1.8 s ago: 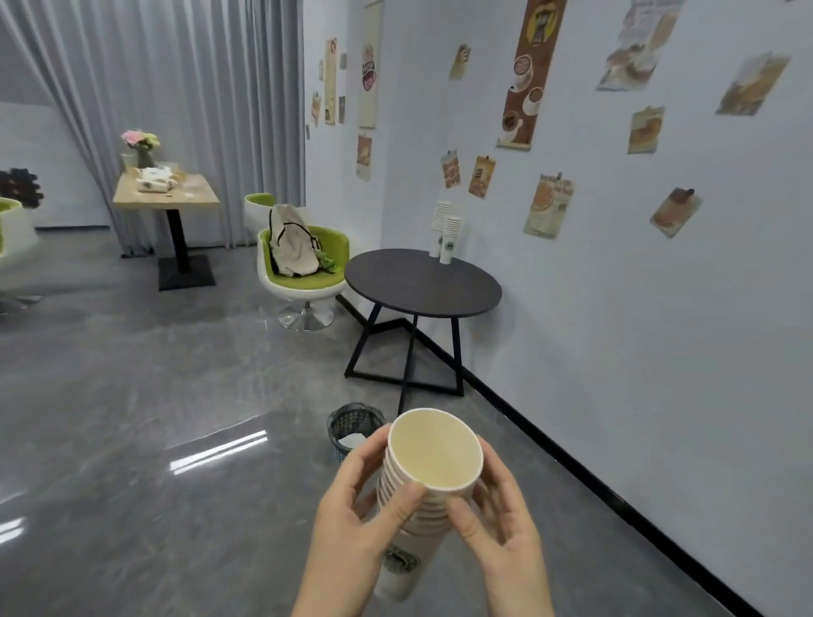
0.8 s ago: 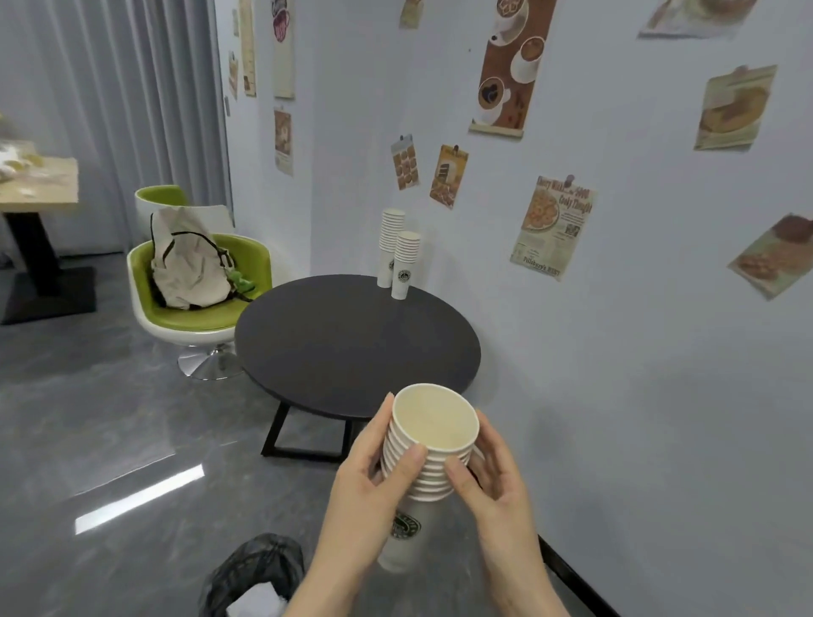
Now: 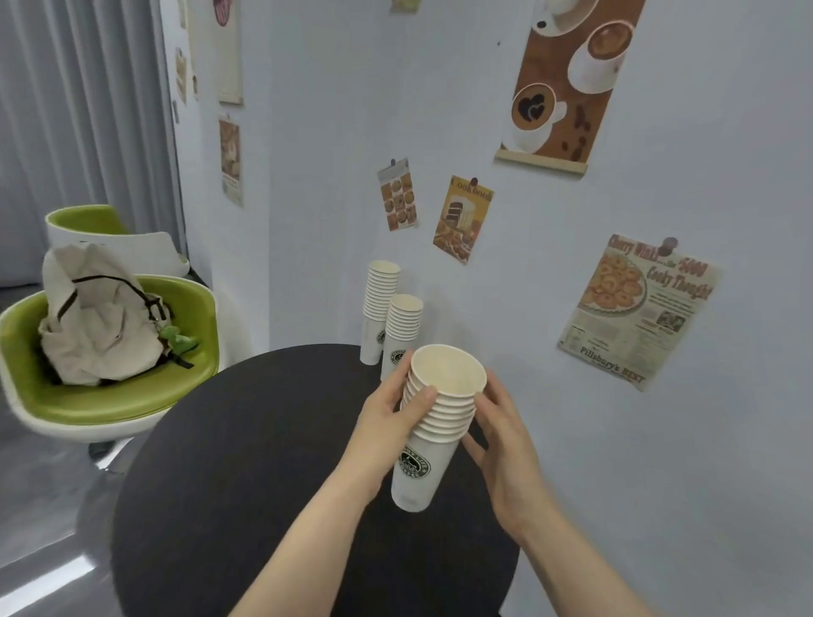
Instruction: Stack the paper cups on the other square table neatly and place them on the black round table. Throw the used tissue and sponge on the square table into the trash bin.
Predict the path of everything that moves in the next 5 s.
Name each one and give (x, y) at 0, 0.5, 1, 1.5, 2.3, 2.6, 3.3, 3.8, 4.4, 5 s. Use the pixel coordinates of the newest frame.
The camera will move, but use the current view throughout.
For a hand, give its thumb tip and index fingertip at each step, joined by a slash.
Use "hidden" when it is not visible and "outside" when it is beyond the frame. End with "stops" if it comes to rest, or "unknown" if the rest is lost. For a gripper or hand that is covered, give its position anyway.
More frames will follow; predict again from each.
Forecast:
stack of white paper cups: (433, 424) (423, 288) (416, 255) (401, 308) stops
left hand: (438, 388)/(427, 345) (433, 249)/(420, 227) (425, 228)/(419, 210) (412, 282)/(395, 267) (406, 307)/(390, 290) (331, 495)/(285, 483) unknown
right hand: (471, 394)/(466, 363) (460, 244)/(455, 231) (448, 219)/(438, 213) (433, 266)/(422, 265) (410, 307)/(405, 300) (374, 468)/(330, 446) unknown

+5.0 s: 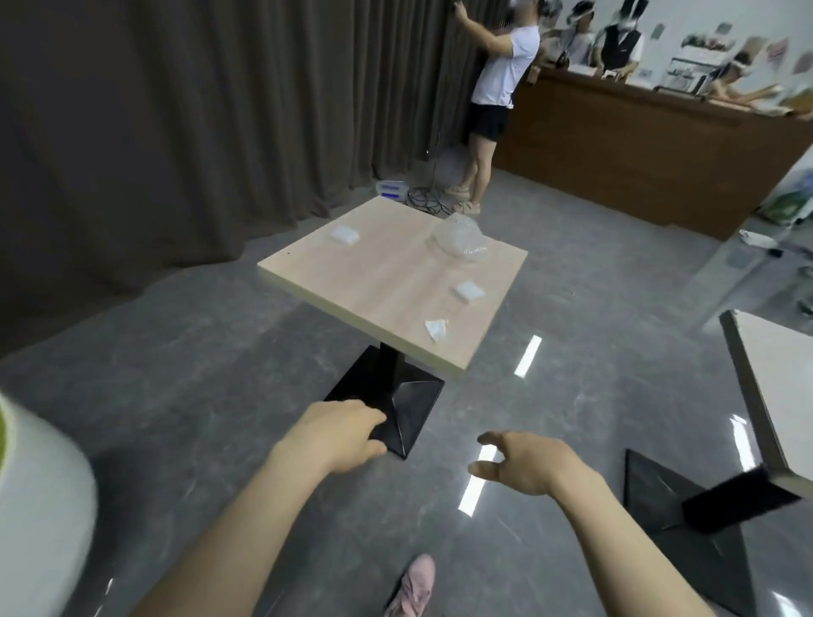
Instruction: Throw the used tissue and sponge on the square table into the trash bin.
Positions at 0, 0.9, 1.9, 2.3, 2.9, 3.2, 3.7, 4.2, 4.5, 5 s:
crumpled white tissue: (436, 329) (436, 329) (440, 262) (531, 279) (710, 487) outside hidden hidden hidden hidden
white square sponge: (469, 291) (469, 291) (484, 277) (559, 301) (745, 590) outside hidden hidden hidden hidden
left hand: (388, 439)/(388, 409) (435, 344)/(437, 328) (437, 277)/(437, 264) (514, 292)/(531, 277) (650, 482)/(705, 483) outside unknown
right hand: (467, 461)/(475, 431) (482, 323)/(471, 302) (476, 292)/(473, 283) (540, 312)/(539, 304) (644, 564)/(681, 555) outside unknown

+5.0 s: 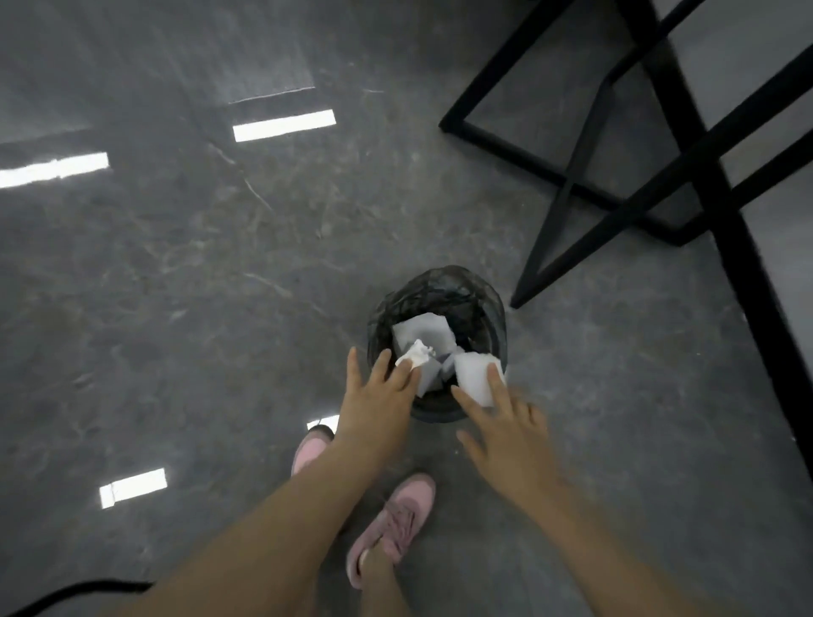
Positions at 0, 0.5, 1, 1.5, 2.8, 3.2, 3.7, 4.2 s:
white square sponge: (478, 378) (441, 354) (441, 354) hidden hidden hidden hidden hidden
left hand: (405, 407)/(417, 354) (406, 382)/(423, 347) (349, 289)/(356, 243) unknown
right hand: (457, 426)/(454, 378) (445, 396)/(439, 362) (424, 318)/(413, 288) unknown

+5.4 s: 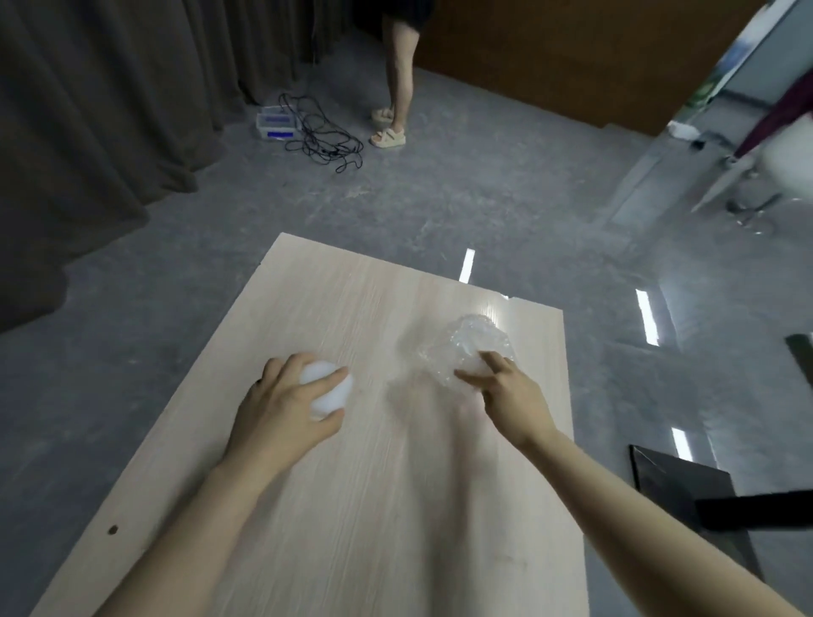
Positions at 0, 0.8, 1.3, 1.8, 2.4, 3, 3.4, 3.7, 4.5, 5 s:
white square sponge: (325, 387) outside hidden hidden hidden hidden hidden outside outside hidden
clear bubble wrap: (467, 351) outside hidden hidden hidden hidden hidden outside outside outside
left hand: (341, 414)/(346, 368) outside unknown
right hand: (494, 386)/(457, 370) outside unknown

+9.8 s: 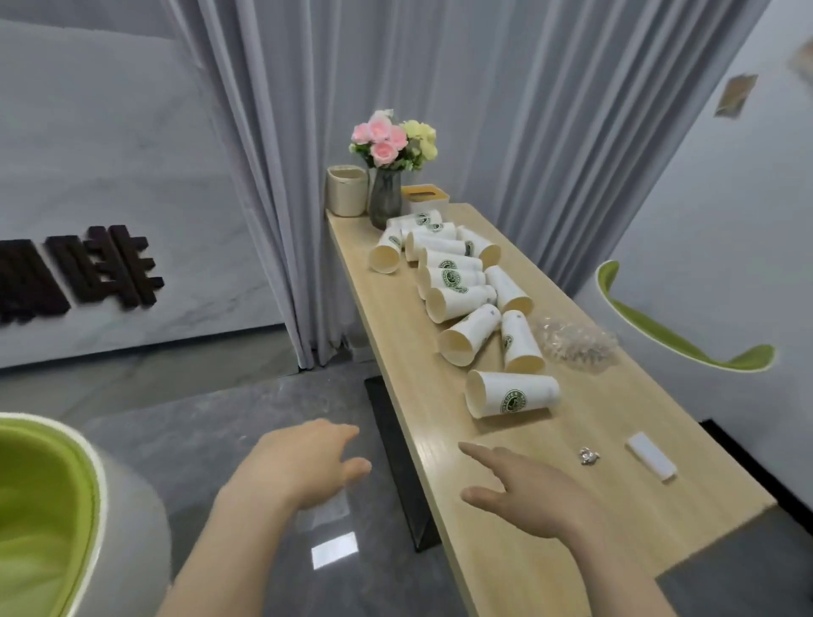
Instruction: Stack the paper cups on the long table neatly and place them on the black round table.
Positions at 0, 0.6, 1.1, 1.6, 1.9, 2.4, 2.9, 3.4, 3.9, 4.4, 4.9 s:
white paper cup with green logo: (511, 393) (511, 393) (511, 393) (511, 393) (511, 393) (499, 388) (466, 368) (428, 329) (423, 313) (435, 318) (433, 319)
white paper cup with green logo: (520, 341) (520, 341) (520, 341) (520, 341) (520, 341) (520, 341) (520, 341) (520, 341) (523, 337) (534, 331) (497, 298)
left hand: (374, 454)/(366, 414) (423, 340)/(424, 332) (429, 314)/(440, 315) (450, 332)/(477, 329) (455, 348)/(487, 344) (474, 354)/(528, 326) (462, 340)/(506, 299) (455, 298)/(475, 268) (446, 291)/(465, 256) (450, 298)/(479, 258) (448, 302)/(477, 259)
right hand: (461, 485)/(456, 435) (465, 375)/(473, 343) (450, 366)/(468, 345) (451, 395)/(477, 386) (459, 386)/(500, 374) (488, 355)/(524, 343) (463, 350)/(490, 339) (494, 341)/(517, 334) (507, 344)/(524, 338) (553, 331)/(560, 306) (529, 291)/(538, 267)

